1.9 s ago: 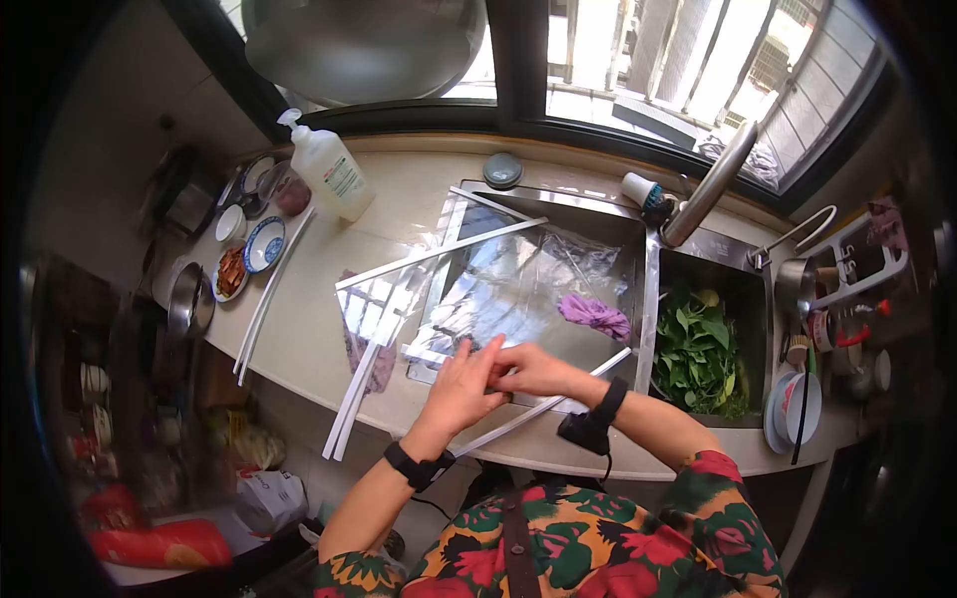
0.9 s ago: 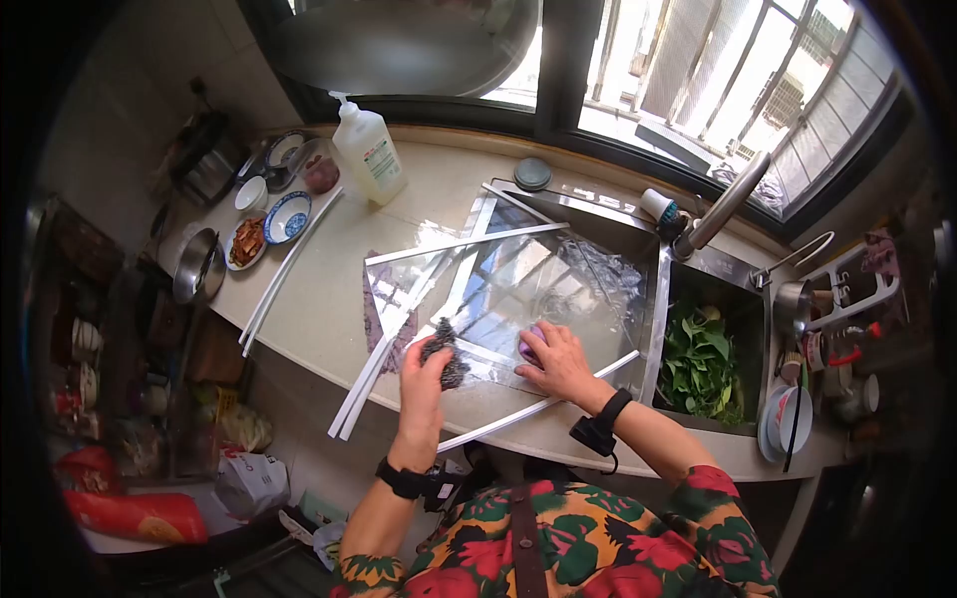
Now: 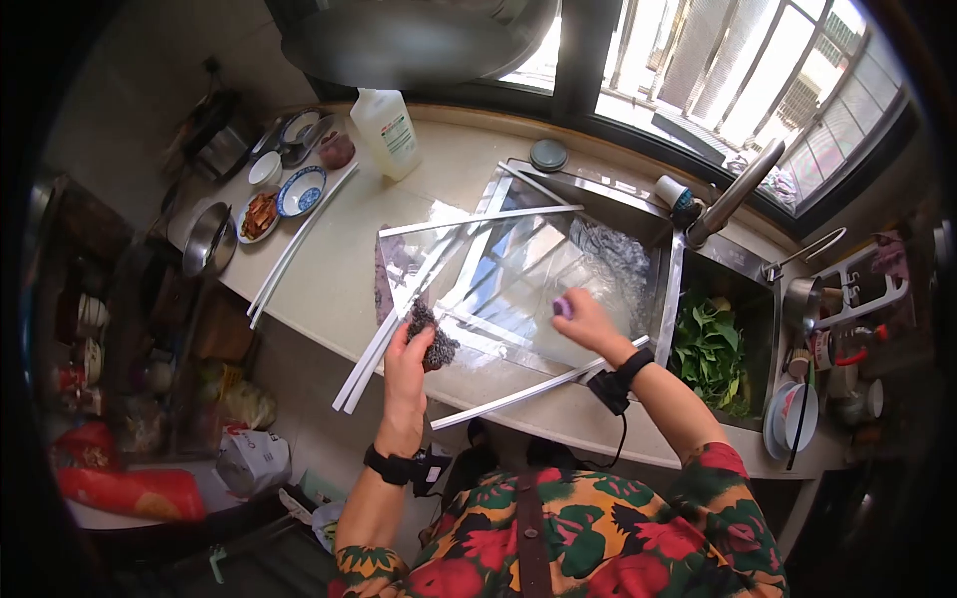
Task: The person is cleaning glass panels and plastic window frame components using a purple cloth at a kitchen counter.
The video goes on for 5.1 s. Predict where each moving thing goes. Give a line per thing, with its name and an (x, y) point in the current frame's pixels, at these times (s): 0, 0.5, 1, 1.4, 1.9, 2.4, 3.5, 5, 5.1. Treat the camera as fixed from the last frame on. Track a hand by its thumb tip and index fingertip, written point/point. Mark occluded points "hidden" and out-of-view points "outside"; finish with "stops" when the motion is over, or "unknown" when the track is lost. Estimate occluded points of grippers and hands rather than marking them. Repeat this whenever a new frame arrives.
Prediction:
purple cloth: (562, 306) (582, 320) (530, 336) (544, 327) (431, 340) (460, 379) (498, 357) (619, 266) (619, 270)
steel wool scrubber: (431, 338) (415, 319) (420, 315) (401, 322) (387, 311) (387, 339) (411, 328) (412, 325) (406, 320)
glass panel with white edge trims: (504, 306) (485, 314) (487, 309) (486, 309) (482, 308) (471, 299) (510, 300) stops
left hand: (426, 323)/(431, 312) (419, 308)/(412, 284) (418, 314)/(414, 295) (398, 312)/(399, 304) (377, 306)/(398, 303) (373, 334)/(394, 325) (399, 326)/(405, 321) (401, 315)/(404, 312) (397, 314)/(402, 312)
right hand: (566, 308)/(573, 296) (581, 314)/(593, 304) (561, 354)/(552, 332) (557, 351)/(553, 326) (476, 342)/(460, 320) (491, 406)/(464, 385) (511, 394)/(511, 360) (618, 258)/(629, 253) (617, 265)/(627, 258)

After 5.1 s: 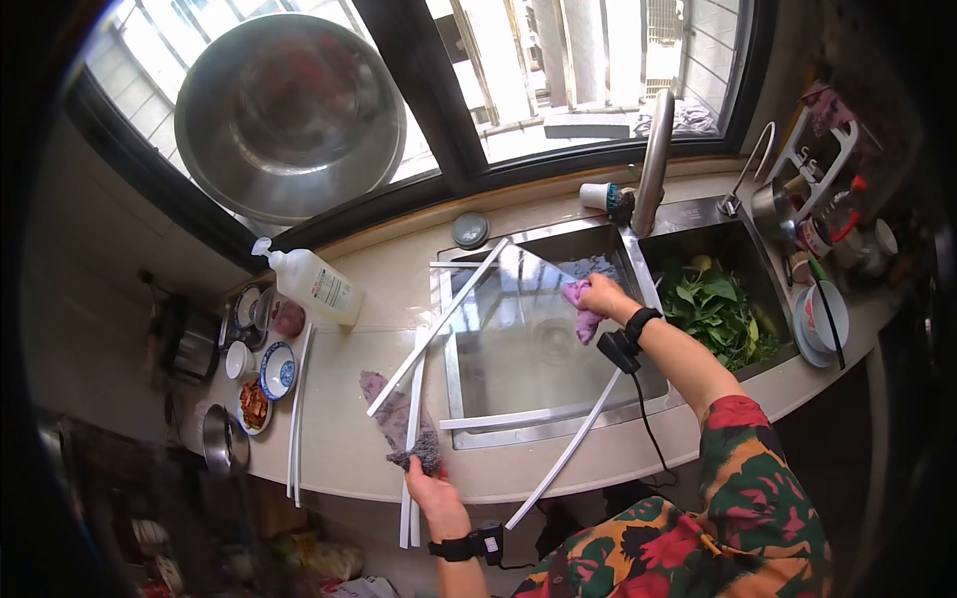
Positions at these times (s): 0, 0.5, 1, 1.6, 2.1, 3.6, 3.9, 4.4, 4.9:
purple cloth: (583, 308) (505, 318) (526, 276) (554, 268) (575, 326) (662, 414) (674, 402) (626, 315) (574, 438)
steel wool scrubber: (420, 451) (415, 468) (420, 462) (311, 473) (303, 536) outside (512, 594) (517, 592) (519, 586)
glass panel with white edge trims: (499, 383) (489, 400) (490, 391) (428, 371) (434, 424) (568, 485) (570, 483) (560, 474) (556, 473)
left hand: (409, 451)/(414, 446) (408, 462)/(400, 461) (413, 456)/(402, 456) (303, 475)/(304, 466) (294, 538)/(303, 516) outside/(484, 575) (507, 595)/(491, 569) (510, 593)/(494, 567) (515, 586)/(499, 559)
right hand: (580, 301)/(586, 287) (529, 318)/(509, 313) (539, 275)/(526, 264) (535, 262)/(534, 249) (579, 324)/(566, 293) (677, 407)/(673, 407) (673, 394)/(667, 386) (630, 295)/(616, 294) (587, 430)/(573, 422)

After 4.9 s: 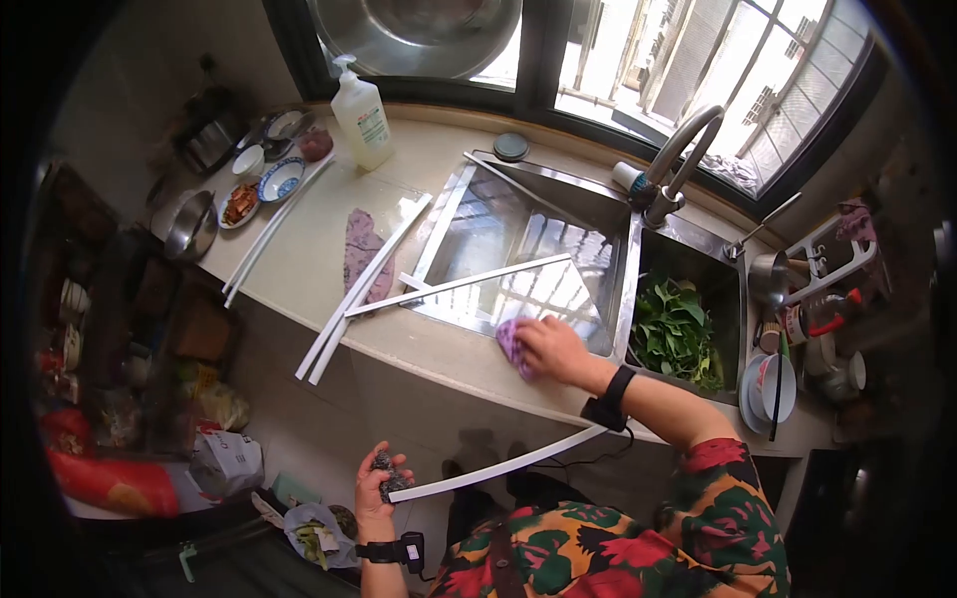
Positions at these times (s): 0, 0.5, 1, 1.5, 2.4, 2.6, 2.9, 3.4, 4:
purple cloth: (514, 345) (564, 304) (559, 308) (550, 309) (541, 263) (473, 277) (372, 345) (560, 366) (563, 395)
steel wool scrubber: (389, 475) (388, 481) (385, 478) (383, 476) (388, 479) (389, 478) (394, 480) (407, 465) (404, 459)
glass panel with white edge trims: (481, 371) (486, 367) (491, 365) (497, 359) (489, 364) (482, 366) (484, 370) (501, 369) (489, 370)
left hand: (385, 471)/(384, 437) (385, 474)/(383, 441) (383, 474)/(380, 441) (383, 469)/(376, 438) (392, 469)/(386, 438) (394, 472)/(388, 441) (395, 471)/(388, 441) (408, 461)/(403, 435) (399, 439)/(402, 420)
right hand: (529, 344)/(521, 329) (576, 277)/(575, 274) (576, 282)/(573, 273) (582, 262)/(571, 269) (514, 289)/(528, 254) (431, 315)/(449, 272) (384, 397)/(367, 359) (534, 414)/(532, 379) (549, 440)/(542, 416)

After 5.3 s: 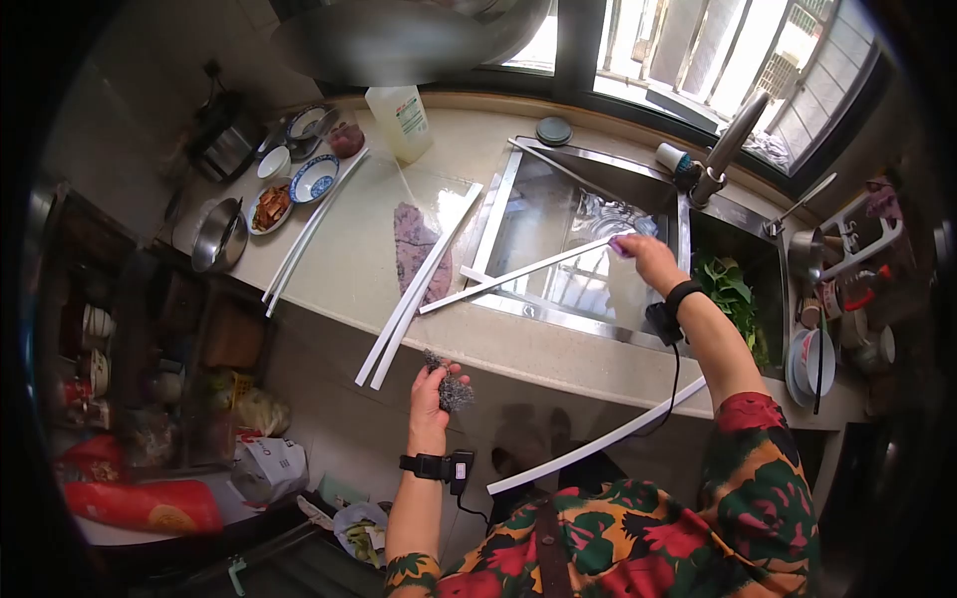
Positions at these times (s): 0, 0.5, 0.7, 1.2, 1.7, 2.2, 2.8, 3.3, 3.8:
purple cloth: (621, 245) (653, 231) stops
steel wool scrubber: (452, 389) (459, 354) (515, 333) (608, 222) hidden hidden hidden hidden hidden
glass panel with white edge trims: (561, 356) (572, 350) (573, 350) (563, 354) (582, 331) (553, 249) (579, 226) (603, 251) (613, 263)
left hand: (441, 364)/(444, 357) (465, 327)/(462, 321) (509, 289)/(516, 289) (451, 373)/(429, 358) (469, 387)/(468, 390) (472, 388)/(422, 300) (522, 334)/(478, 285) (559, 364)/(517, 317) (547, 364)/(523, 320)
right hand: (637, 237)/(625, 220) (667, 329)/(676, 298) (676, 357)/(687, 327) (674, 348)/(690, 319) (689, 319)/(700, 308) (658, 241)/(658, 235) (715, 163)/(714, 169) (726, 193)/(724, 203) (726, 216)/(728, 232)

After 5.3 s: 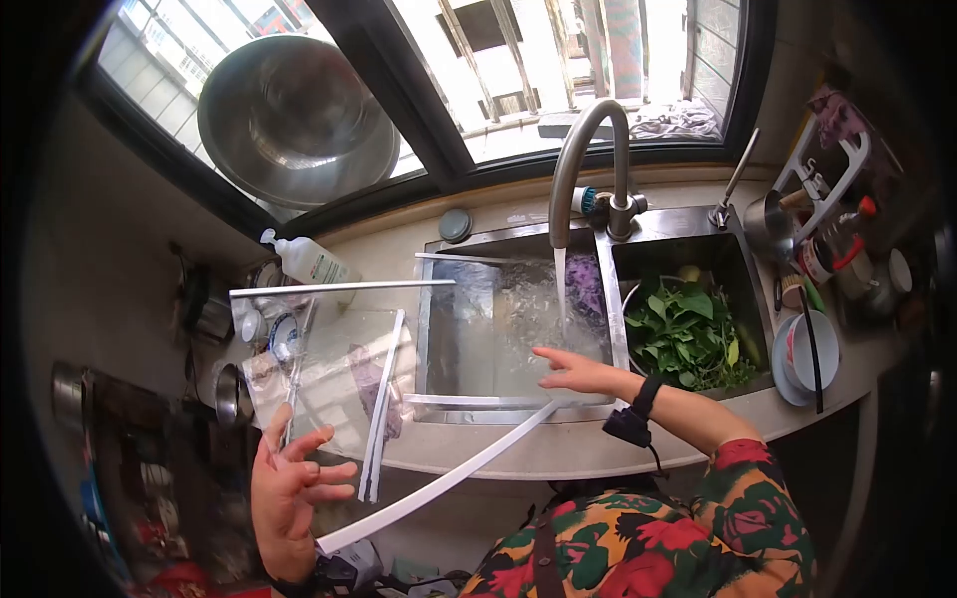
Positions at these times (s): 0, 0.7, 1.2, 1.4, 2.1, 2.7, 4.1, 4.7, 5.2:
glass panel with white edge trims: (396, 374) (319, 364) (414, 409) (451, 399) (504, 347) (519, 318) (366, 422) (348, 396) (342, 393)
left hand: (310, 469)/(286, 406) (256, 528)/(232, 476) (298, 466)/(306, 456) (331, 425)/(341, 415) (421, 425)/(424, 417) (446, 401)/(440, 394) (340, 519)/(320, 498) (346, 487)/(342, 491) (334, 485)/(328, 492)
right hand: (537, 383)/(529, 341) (485, 249)/(446, 281) (567, 327)/(537, 318) (608, 324)/(582, 309) (639, 318)/(623, 281) (649, 290)/(633, 252) (472, 356)/(468, 350) (392, 350)/(400, 349) (518, 360)/(516, 368)

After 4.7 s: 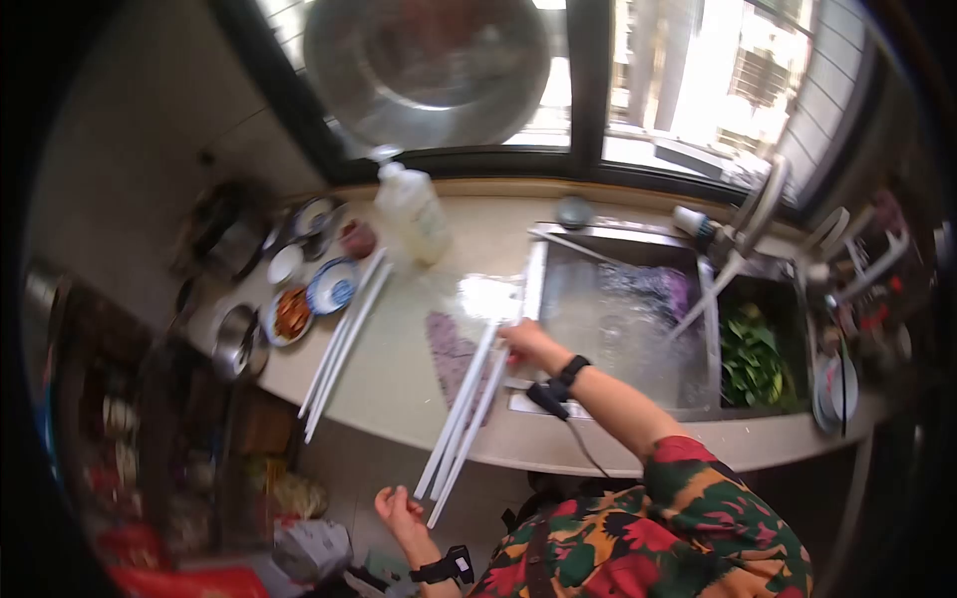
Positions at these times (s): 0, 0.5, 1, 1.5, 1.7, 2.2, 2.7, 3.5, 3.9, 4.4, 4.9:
purple cloth: (665, 290) (665, 290) (665, 290) (665, 290) (654, 282) (641, 343) (636, 345) (536, 401) (485, 424) (630, 386) (692, 406)
left hand: (394, 488)/(386, 492) (371, 483)/(359, 491) (651, 327)/(647, 325) (620, 341)/(611, 345) (622, 349)/(609, 351) (643, 339)/(645, 332) (640, 330)/(639, 330) (631, 356)/(621, 361) (501, 446)/(486, 427) (617, 396)/(619, 384) (680, 432)/(693, 412)
right hand: (483, 328)/(486, 329) (631, 353)/(628, 361) (725, 190)/(714, 191) (679, 283)/(674, 279) (650, 303)/(666, 286) (649, 341)/(649, 331) (634, 323)/(625, 318) (611, 330)/(603, 332) (628, 349)/(619, 346) (703, 351)/(695, 348) (747, 367)/(738, 363)

